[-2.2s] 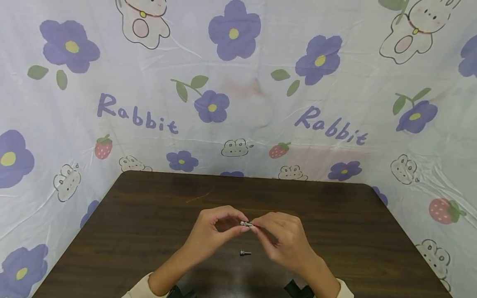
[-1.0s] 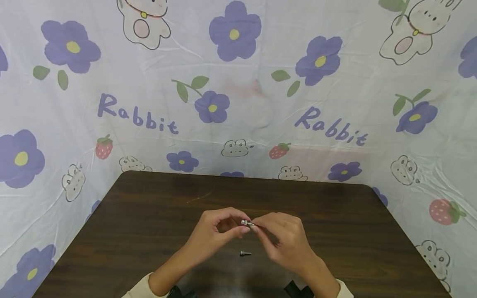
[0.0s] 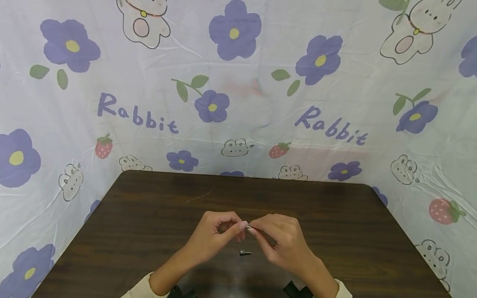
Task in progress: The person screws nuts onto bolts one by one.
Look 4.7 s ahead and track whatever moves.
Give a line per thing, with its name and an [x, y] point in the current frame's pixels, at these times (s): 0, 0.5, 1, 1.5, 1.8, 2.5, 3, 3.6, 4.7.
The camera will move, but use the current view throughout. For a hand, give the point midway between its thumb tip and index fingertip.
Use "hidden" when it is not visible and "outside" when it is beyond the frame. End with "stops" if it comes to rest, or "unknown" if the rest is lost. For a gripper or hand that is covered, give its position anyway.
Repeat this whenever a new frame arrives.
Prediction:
silver bolt: [249, 226] [248, 224] [248, 224] [247, 225] [247, 222] [246, 223] [246, 243] [245, 271] [245, 277]
silver hex nut: [245, 223] [245, 224] [245, 223] [244, 224] [244, 221] [244, 223] [244, 243] hidden [243, 276]
left hand: [248, 221] [249, 218] [249, 219] [249, 218] [248, 216] [247, 218] [247, 237] [246, 260] [247, 262]
right hand: [252, 222] [254, 220] [254, 220] [252, 221] [252, 219] [252, 219] [253, 238] [251, 262] [250, 267]

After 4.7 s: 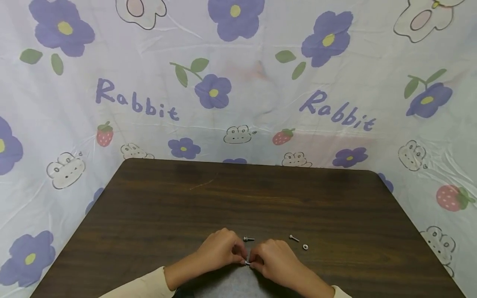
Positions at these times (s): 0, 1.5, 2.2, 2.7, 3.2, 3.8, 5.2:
silver bolt: [294, 238] [294, 238] [294, 240] [293, 236] [291, 227] [272, 216] [251, 203]
silver hex nut: [306, 247] [306, 247] [305, 246] [305, 246] [305, 246] hidden [282, 213]
left hand: [249, 250] [288, 227] [291, 231] [291, 228] [288, 220] [270, 211] [251, 199]
right hand: [253, 254] [306, 242] [302, 241] [302, 241] [302, 241] [301, 241] [280, 209]

